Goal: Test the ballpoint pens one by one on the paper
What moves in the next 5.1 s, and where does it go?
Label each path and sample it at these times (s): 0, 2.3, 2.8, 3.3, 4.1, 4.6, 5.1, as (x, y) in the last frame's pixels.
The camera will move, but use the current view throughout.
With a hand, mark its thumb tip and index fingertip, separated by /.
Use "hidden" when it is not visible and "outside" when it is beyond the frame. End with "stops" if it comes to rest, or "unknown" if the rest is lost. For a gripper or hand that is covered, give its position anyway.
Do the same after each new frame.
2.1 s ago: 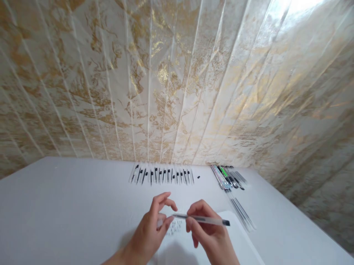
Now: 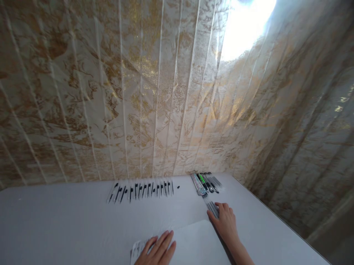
clear ballpoint pen barrel: hidden hidden (179, 194) (176, 201) (168, 218) (156, 224) (159, 224)
black ink refill: (173, 188) (174, 203) (182, 205) (174, 205) (154, 203) (135, 189) (150, 200)
small black pen end plug: (178, 187) (178, 187) (170, 222) (173, 186) hidden hidden hidden
left hand: outside/(177, 244) (169, 260)/(175, 246) (164, 226)/(172, 219) (176, 188)/(175, 182) (156, 186)/(155, 196) (132, 173)/(132, 183) (151, 182)/(151, 192)
right hand: (212, 210)/(216, 205) (174, 206)/(177, 202) (182, 206)/(182, 207) unknown

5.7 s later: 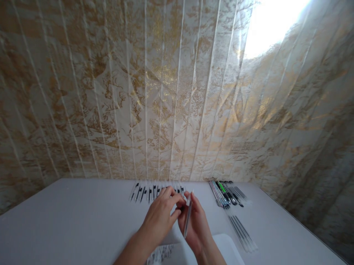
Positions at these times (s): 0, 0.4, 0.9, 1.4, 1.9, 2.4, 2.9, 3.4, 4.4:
clear ballpoint pen barrel: (188, 215) (186, 216) (187, 216) (184, 219) (178, 201) (185, 204) (185, 204) (184, 225) (188, 217)
left hand: (176, 211)/(183, 210) (177, 208)/(182, 207) (167, 191)/(166, 197) (176, 194)/(176, 200) (169, 184)/(168, 189) (178, 190)/(180, 191) (178, 188)/(180, 193) (177, 189)/(180, 196) (178, 188)/(184, 191)
right hand: (189, 192)/(185, 195) (188, 192)/(186, 196) (186, 195)/(183, 195) (182, 196)/(175, 202) (177, 199)/(175, 201) (179, 199)/(181, 202) (178, 200)/(179, 203) (179, 199)/(175, 209) (181, 198)/(181, 213)

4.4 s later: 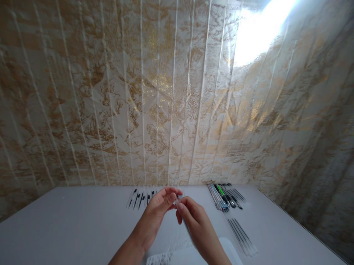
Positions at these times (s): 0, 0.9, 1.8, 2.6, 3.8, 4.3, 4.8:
clear ballpoint pen barrel: (185, 221) (185, 225) (174, 223) (183, 210) (191, 252) stops
small black pen end plug: hidden hidden hidden (184, 182) (205, 249) (204, 249) (205, 247)
left hand: (175, 192)/(181, 195) (176, 193)/(180, 197) (172, 193)/(169, 197) (184, 203)/(186, 219) (156, 256)/(159, 258) stops
right hand: (178, 202)/(179, 217) (177, 202)/(179, 216) (165, 217)/(173, 222) (182, 199)/(175, 210) (172, 255)/(176, 261) (174, 258)/(175, 262) (175, 259)/(175, 263)

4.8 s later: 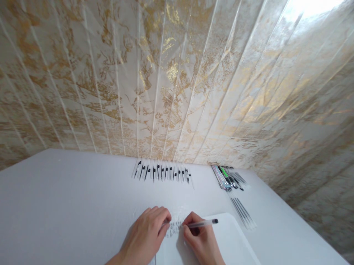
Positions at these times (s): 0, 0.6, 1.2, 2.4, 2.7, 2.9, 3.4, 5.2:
clear ballpoint pen barrel: (200, 223) (201, 223) (201, 223) (216, 221) (223, 240) (210, 262) (204, 247) (249, 209)
small black pen end plug: (215, 221) (216, 221) (215, 222) (237, 232) outside (240, 261) (210, 249) hidden
clear pen cap: hidden hidden hidden hidden (158, 209) (171, 212) hidden hidden
left hand: (163, 223)/(168, 227) (163, 223)/(168, 226) (164, 223)/(169, 227) (167, 220)/(171, 217) (163, 195)/(166, 186) (172, 198)/(175, 187) (186, 214)/(192, 209) (191, 245)/(198, 232)
right hand: (184, 228)/(185, 232) (185, 226)/(185, 230) (185, 226)/(186, 231) (197, 212)/(196, 215) (203, 224)/(196, 221) (196, 245)/(194, 255) (198, 247)/(189, 245) (198, 177)/(196, 171)

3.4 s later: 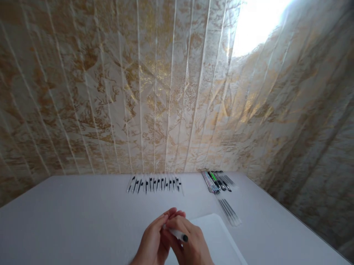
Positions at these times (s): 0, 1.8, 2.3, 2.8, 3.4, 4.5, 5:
clear ballpoint pen barrel: (176, 233) (229, 205) hidden hidden hidden hidden hidden
black ink refill: hidden hidden hidden hidden (180, 207) (166, 193) (166, 193)
left hand: (170, 215)/(174, 209) (181, 247)/(187, 235) unknown
right hand: (169, 232)/(165, 234) (187, 184)/(185, 179) (180, 181)/(182, 179) (183, 183)/(185, 180) (187, 208)/(187, 207) (197, 208)/(193, 205) (196, 207)/(191, 203)

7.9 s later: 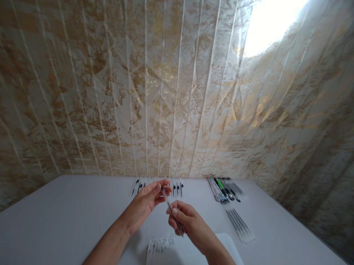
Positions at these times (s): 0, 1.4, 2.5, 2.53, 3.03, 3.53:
clear ballpoint pen barrel: (172, 212) (169, 213) (169, 217) (170, 218) (167, 216) (168, 220)
right hand: (172, 207)/(169, 214) (167, 210)/(168, 219) (167, 210)/(166, 218) (169, 209)/(166, 217) (166, 210)/(164, 219) (167, 211)/(163, 219)

